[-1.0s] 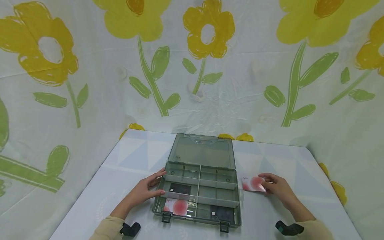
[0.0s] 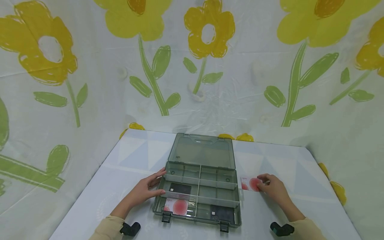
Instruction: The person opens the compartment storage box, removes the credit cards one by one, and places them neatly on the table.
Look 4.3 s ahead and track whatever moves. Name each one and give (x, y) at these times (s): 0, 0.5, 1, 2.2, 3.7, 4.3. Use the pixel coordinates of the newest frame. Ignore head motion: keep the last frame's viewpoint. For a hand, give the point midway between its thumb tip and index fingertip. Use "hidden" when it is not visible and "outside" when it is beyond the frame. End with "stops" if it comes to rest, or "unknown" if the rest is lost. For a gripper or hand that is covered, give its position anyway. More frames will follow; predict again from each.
right hand: (258, 183) (258, 183) (259, 183) (247, 183) (226, 208) (218, 210)

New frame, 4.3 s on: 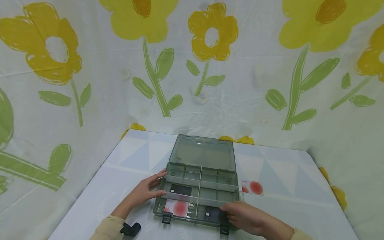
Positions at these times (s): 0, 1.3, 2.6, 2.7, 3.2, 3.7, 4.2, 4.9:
black credit card: (217, 215) (209, 213) (209, 213) (209, 214) (209, 214) (209, 213) (208, 211) (205, 209)
right hand: (219, 211) (219, 210) (219, 206) (220, 206) (219, 211) (221, 208) (221, 205) (217, 200)

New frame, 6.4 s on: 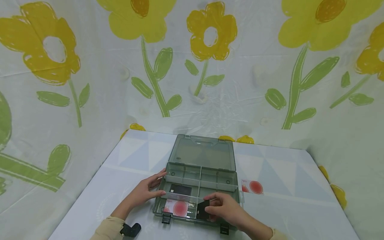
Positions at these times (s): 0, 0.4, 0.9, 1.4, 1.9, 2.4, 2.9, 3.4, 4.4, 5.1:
black credit card: (203, 210) (205, 210) (210, 210) (219, 206) (231, 201) (249, 195) (261, 196) (259, 203) stops
right hand: (203, 205) (206, 206) (214, 206) (223, 202) (233, 196) (250, 190) (264, 190) (261, 199) stops

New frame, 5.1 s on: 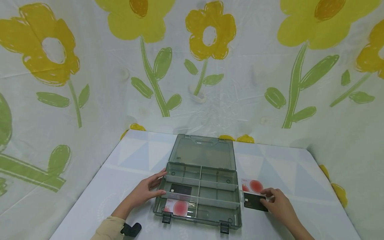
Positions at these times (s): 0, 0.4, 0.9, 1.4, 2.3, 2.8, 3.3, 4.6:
right hand: (261, 198) (261, 195) (255, 191) (240, 187) (216, 186) (204, 184) (193, 182) (178, 183)

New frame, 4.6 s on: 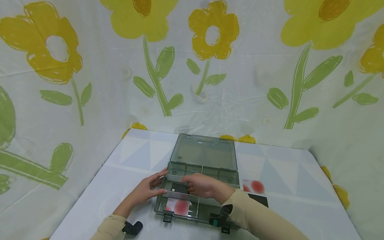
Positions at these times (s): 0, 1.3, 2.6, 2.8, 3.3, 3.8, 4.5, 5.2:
black credit card: (181, 190) (178, 189) (176, 187) (175, 187) (172, 184) stops
right hand: (179, 183) (178, 187) (180, 182) (181, 180) (179, 175) (176, 176) (171, 180) (173, 181)

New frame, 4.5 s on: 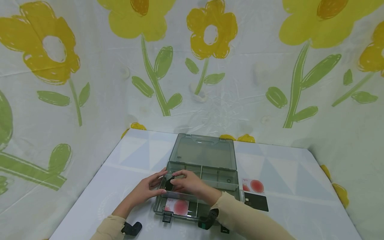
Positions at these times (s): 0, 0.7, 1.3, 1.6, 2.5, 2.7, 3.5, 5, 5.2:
black credit card: (170, 184) (171, 184) (172, 183) (174, 183) (180, 183) (183, 183) (194, 183) (231, 182) (236, 183)
right hand: (170, 180) (172, 181) (174, 181) (176, 180) (184, 180) (186, 180) (199, 180) (237, 178) (242, 178)

